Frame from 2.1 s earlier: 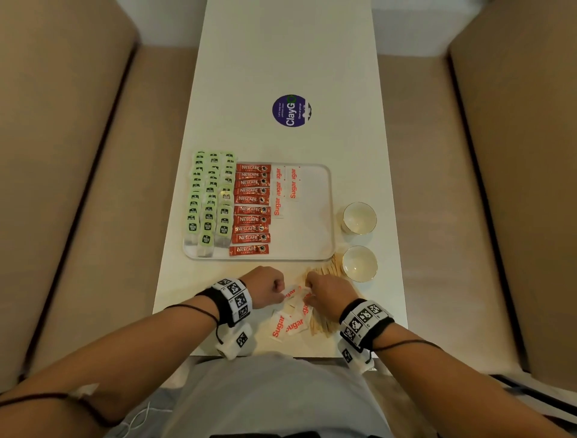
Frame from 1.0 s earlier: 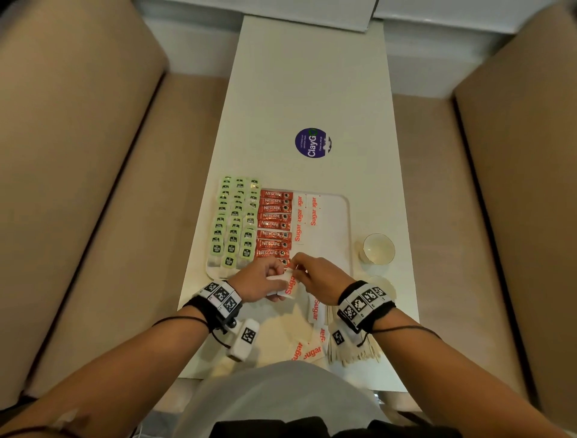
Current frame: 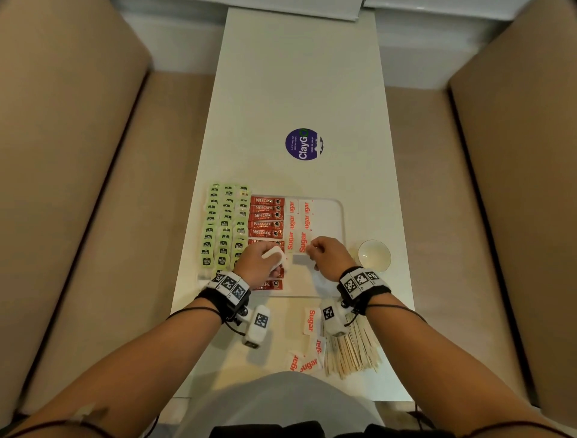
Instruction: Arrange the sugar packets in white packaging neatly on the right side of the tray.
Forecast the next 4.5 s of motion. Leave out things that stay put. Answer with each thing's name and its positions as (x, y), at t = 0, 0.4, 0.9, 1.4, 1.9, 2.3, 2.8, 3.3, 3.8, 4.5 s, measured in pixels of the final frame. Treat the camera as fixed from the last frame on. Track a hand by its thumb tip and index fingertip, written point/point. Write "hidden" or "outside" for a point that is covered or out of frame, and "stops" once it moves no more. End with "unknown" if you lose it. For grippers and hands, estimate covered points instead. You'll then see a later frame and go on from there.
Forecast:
white sugar packet: (274, 256) (283, 257) (289, 264) (288, 264) (285, 264) (289, 263) (295, 259) stops
left hand: (277, 255)/(284, 252) (287, 254)/(285, 240) (293, 260)/(296, 244) (287, 258)/(287, 241) (284, 253)/(285, 250) (285, 254)/(284, 253) (278, 258)/(282, 257) (274, 260)/(277, 259) (277, 272)/(281, 270) (288, 346)/(293, 337)
right hand: (308, 245)/(309, 254) (313, 244)/(318, 257) (311, 245)/(317, 257) (310, 241)/(315, 252) (293, 255)/(296, 261) (295, 256)/(299, 263) (300, 250)/(303, 259) (293, 250)/(301, 257) (292, 259)/(301, 264) (311, 347)/(311, 333)

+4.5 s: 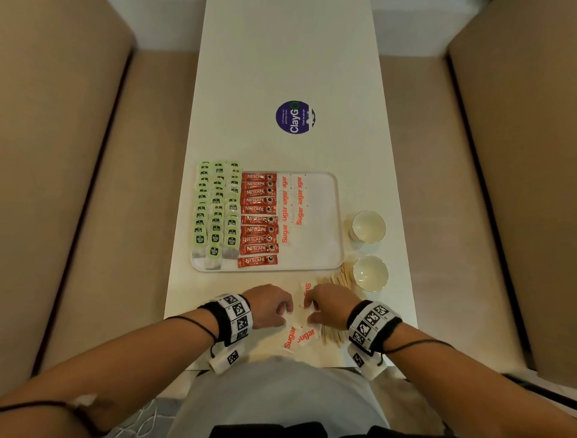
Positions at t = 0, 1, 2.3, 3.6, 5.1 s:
white sugar packet: (307, 336) (305, 335) (294, 256) (303, 235) hidden
white sugar packet: (290, 338) (288, 330) (281, 259) (279, 227) (287, 230)
left hand: (284, 318)/(290, 309) (284, 323)/(282, 322) (289, 261)/(287, 254) (280, 237)/(282, 216) (283, 225)/(277, 234)
right hand: (307, 318)/(307, 305) (312, 337)/(312, 322) (295, 252)/(290, 242) (307, 231)/(308, 242) (289, 226)/(294, 232)

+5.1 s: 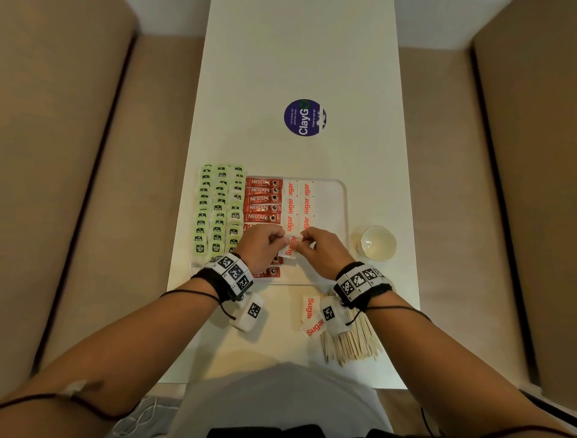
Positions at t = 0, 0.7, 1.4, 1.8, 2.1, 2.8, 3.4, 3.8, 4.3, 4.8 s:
white sugar packet: (291, 245) (291, 262) stops
white sugar packet: (315, 328) (315, 328) (315, 328) (313, 330) (316, 329) (311, 329) (301, 291) (300, 287) (299, 270) (309, 262)
white sugar packet: (309, 308) (309, 308) (309, 308) (309, 308) (310, 308) (302, 309) (285, 281) (282, 276) (281, 265) (277, 247)
left hand: (287, 239)/(280, 249) (274, 250)/(274, 249) (283, 281)/(281, 275) (298, 311)/(301, 291) (307, 317)/(314, 289) (299, 317)/(295, 313) (294, 291)/(294, 286) (292, 286)/(290, 287) (292, 272)/(291, 272) (279, 246)/(274, 257)
right hand: (293, 240)/(298, 246) (292, 261)/(298, 271) (302, 271)/(313, 276) (311, 320)/(321, 303) (312, 328)/(325, 308) (315, 317)/(320, 320) (300, 283)/(297, 279) (300, 273)/(303, 280) (304, 265)/(308, 278) (313, 255)/(317, 267)

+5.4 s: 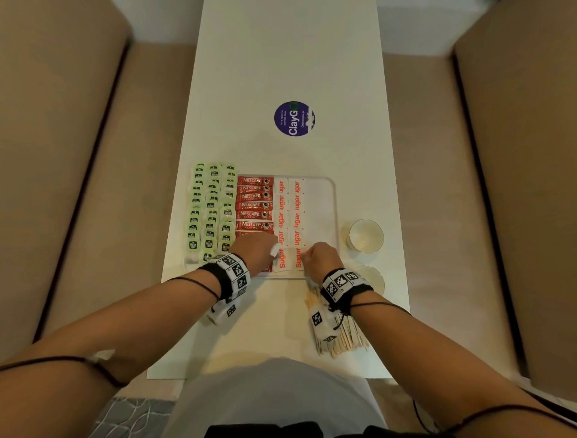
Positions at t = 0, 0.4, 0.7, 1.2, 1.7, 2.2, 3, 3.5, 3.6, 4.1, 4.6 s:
white sugar packet: (275, 249) (280, 254) (279, 253) (283, 257) (280, 256) (285, 251) (286, 249) (288, 250) (287, 250) (288, 259) (288, 262)
left hand: (277, 251)/(272, 248) (284, 266)/(279, 245) (281, 262)/(279, 244) (283, 266)/(280, 249) (283, 265)/(277, 248) (292, 263)/(288, 241) (287, 260)/(279, 259) (281, 248)/(285, 240) (282, 250)/(286, 244) (278, 249)/(281, 246) (279, 250)/(279, 254)
right hand: (301, 253)/(305, 266) (301, 253)/(305, 265) (300, 254)/(305, 266) (300, 253)/(304, 264) (301, 253)/(304, 264) (297, 250)/(293, 239) (296, 239)/(297, 247) (290, 256)/(293, 260) (290, 250)/(291, 256) (294, 252)/(294, 255) (295, 252)/(294, 262)

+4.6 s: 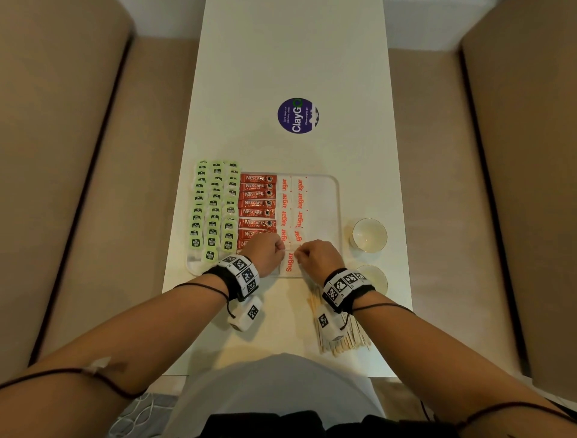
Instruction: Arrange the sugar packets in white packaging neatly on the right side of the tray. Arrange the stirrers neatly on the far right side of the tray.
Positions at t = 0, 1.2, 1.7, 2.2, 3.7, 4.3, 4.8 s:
bundle of wooden stirrers: (334, 331) (334, 331) (334, 331) (334, 331) (332, 321) (327, 321) (306, 323)
bunch of wooden stirrers: hidden hidden hidden hidden (320, 322) (318, 328) (303, 339)
left hand: (282, 249)/(282, 252) (289, 235)/(288, 230) (288, 234)/(290, 218) (288, 238)/(295, 218) (295, 320)/(291, 311) (321, 329)/(308, 312) (313, 339)/(293, 308)
right hand: (297, 251)/(297, 260) (307, 251)/(309, 249) (314, 234)/(311, 221) (313, 228)/(305, 213) (351, 317)/(363, 328) (329, 328)/(337, 314) (311, 311)/(321, 323)

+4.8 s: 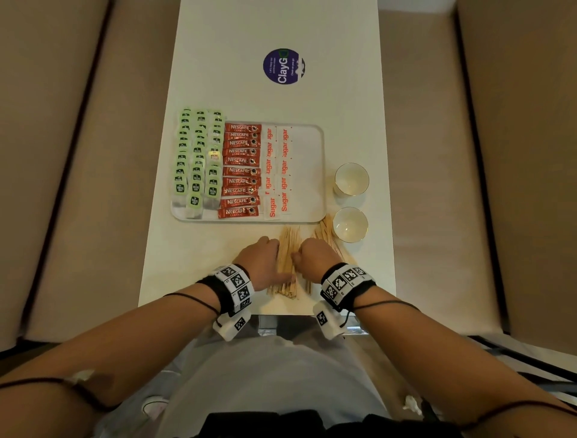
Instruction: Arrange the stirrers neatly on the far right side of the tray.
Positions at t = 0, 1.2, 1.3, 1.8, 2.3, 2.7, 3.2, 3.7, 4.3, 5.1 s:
bundle of wooden stirrers: (288, 260) (249, 244) (247, 244) (247, 238) (245, 236) (245, 233) (239, 229) (237, 204) (236, 187) (206, 197)
bunch of wooden stirrers: (284, 275) (247, 253) (245, 253) (240, 254) stops
left hand: (294, 277)/(277, 251) (240, 251)/(242, 247) (239, 250)/(238, 250) (238, 242)/(240, 240) (236, 242)/(240, 237) (236, 240)/(240, 235) (237, 239)/(232, 235) (241, 218)/(238, 217) (233, 209)/(223, 202) (207, 167)/(183, 187)
right hand: (294, 252)/(303, 264) (251, 252)/(254, 236) (248, 247)/(253, 239) (251, 237)/(255, 234) (251, 236)/(253, 231) (253, 235)/(256, 233) (224, 231)/(241, 228) (236, 172)/(248, 199) (256, 161)/(260, 182) (199, 207)/(211, 211)

